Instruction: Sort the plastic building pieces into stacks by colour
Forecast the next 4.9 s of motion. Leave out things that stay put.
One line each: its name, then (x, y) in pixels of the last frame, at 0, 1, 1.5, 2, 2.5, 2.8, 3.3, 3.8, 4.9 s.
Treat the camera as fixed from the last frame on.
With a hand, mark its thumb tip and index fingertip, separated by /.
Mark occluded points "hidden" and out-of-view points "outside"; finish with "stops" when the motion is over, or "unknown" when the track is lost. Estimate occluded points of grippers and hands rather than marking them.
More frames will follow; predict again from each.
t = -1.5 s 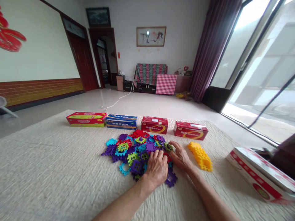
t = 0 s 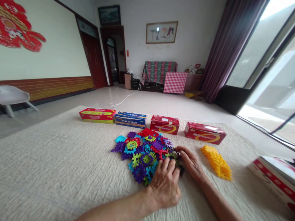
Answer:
green square frame piece: hidden (172, 158) (172, 158) (175, 159) (174, 154) (188, 155) (190, 156) stops
left hand: (180, 186)/(179, 169) (179, 182)/(177, 166) (177, 181)/(177, 167) (171, 173)/(179, 171) (171, 166)/(179, 164) (178, 177)/(181, 174) (173, 172)/(173, 174) (176, 176)/(173, 171) (176, 175)/(174, 172)
right hand: (181, 151)/(177, 149) (182, 151)/(178, 148) (179, 150)/(175, 147) (180, 152)/(177, 151) (175, 154)/(173, 151) (192, 152)/(187, 149) (180, 158)/(174, 159) (175, 152)/(172, 149) (189, 153)/(186, 149)

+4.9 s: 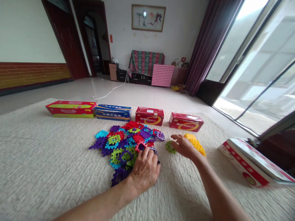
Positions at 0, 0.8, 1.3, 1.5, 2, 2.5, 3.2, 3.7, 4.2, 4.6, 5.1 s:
green square frame piece: (171, 147) (170, 146) (173, 140) stops
green toothed building piece: (134, 130) (134, 130) (134, 130) (134, 130) (136, 130) (134, 124) (116, 137) (116, 135) (130, 132) (141, 129) (167, 143)
green square lattice piece: (114, 139) (114, 139) (114, 139) (114, 139) hidden hidden (116, 139) (116, 137) (130, 134) (142, 132) (167, 145)
left hand: (159, 164)/(157, 161) (159, 164)/(156, 162) (159, 164)/(156, 162) (157, 158)/(157, 158) (129, 132)/(136, 131) (129, 128)/(133, 126) (112, 142)/(114, 137) (113, 142)/(117, 136) unknown
right hand: (172, 142)/(170, 138) (174, 153)/(165, 141) (175, 143)/(172, 132) (170, 140)/(166, 131) (157, 146)/(152, 143) (157, 147)/(152, 145) (156, 146)/(153, 145) (156, 146)/(153, 144) (156, 146)/(153, 143) (173, 137)/(169, 132) (172, 137)/(168, 133)

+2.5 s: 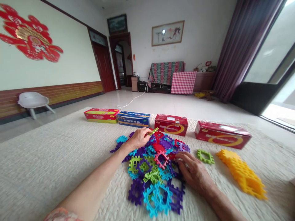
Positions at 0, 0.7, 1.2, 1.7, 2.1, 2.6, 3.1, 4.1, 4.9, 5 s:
green toothed building piece: (153, 131) (135, 143) (135, 142) (149, 140) (161, 138) (195, 159) (194, 162) (202, 163) stops
green square lattice piece: hidden (135, 145) (135, 144) (149, 142) (162, 141) (195, 160) (194, 163) (199, 164) stops
green square lattice piece: (135, 164) (135, 164) (135, 164) (135, 164) (135, 164) (135, 164) (135, 164) (135, 164) (148, 167) (148, 168)
left hand: (148, 136)/(152, 134) (131, 148)/(133, 143) (132, 149)/(136, 142) unknown
right hand: (181, 161)/(174, 158) (180, 160)/(176, 158) (180, 160)/(176, 157) (180, 160)/(176, 156) (203, 152)/(196, 144) (201, 151)/(195, 145) (187, 158)/(182, 153) (162, 175)/(157, 173) (160, 187)/(154, 180) (161, 186)/(155, 182)

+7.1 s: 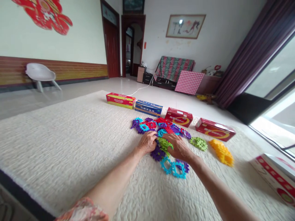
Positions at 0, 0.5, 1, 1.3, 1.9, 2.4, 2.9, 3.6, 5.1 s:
green square lattice piece: (164, 143) (163, 143) (165, 142) (193, 142) (196, 158) (197, 160) (199, 157) (200, 145) (200, 145)
right hand: (171, 147)/(161, 138) (171, 147)/(159, 138) (170, 141)/(164, 140) (193, 143)/(192, 141) (198, 167)/(195, 151) (200, 167)/(195, 151) (197, 158)/(192, 153) (174, 154)/(164, 144) (167, 153)/(162, 147)

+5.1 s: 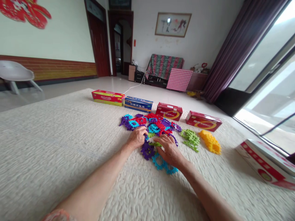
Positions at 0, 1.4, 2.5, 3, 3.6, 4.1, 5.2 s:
green openwork building piece: (155, 144) (163, 142) (194, 140) (194, 140) hidden hidden hidden
green solid toothed piece: hidden hidden (157, 141) (160, 141) (191, 135) (187, 134) (195, 137)
left hand: (142, 135)/(148, 135) (146, 133)/(152, 130) (148, 137)/(150, 139) (155, 137)/(158, 139) (155, 141)/(158, 141) (149, 132)/(152, 132) (130, 122)/(134, 121)
right hand: (158, 147)/(153, 142) (171, 147)/(162, 136) (173, 140)/(169, 133) (166, 142)/(162, 137) (195, 132)/(193, 127) (187, 134)/(186, 128) (174, 138)/(171, 135)

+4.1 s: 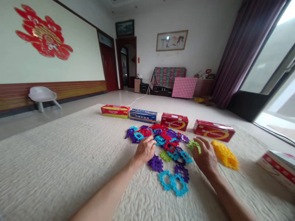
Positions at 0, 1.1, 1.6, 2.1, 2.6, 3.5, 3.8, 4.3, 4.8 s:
green solid toothed piece: (195, 145) (204, 150) stops
small green building piece: hidden hidden hidden hidden (140, 133) (175, 147) (197, 148) stops
green flat toothed piece: (165, 156) (165, 156) (165, 156) (165, 156) (165, 156) (165, 156) (165, 156) (165, 158) (160, 148)
left hand: (153, 144)/(157, 144) (136, 134)/(139, 133) (135, 136)/(139, 134) (137, 134)/(137, 136) (138, 134)/(137, 135) (172, 150)/(171, 149) (165, 146)/(167, 147) (166, 162)/(165, 159) (156, 150)/(159, 151)
right hand: (195, 146)/(192, 139) (181, 151)/(177, 148) (181, 151)/(177, 148) (181, 151)/(177, 148) (181, 151)/(177, 148) (179, 149)/(178, 147) (194, 145)/(191, 142) (201, 148)/(195, 141) (177, 153)/(177, 146)

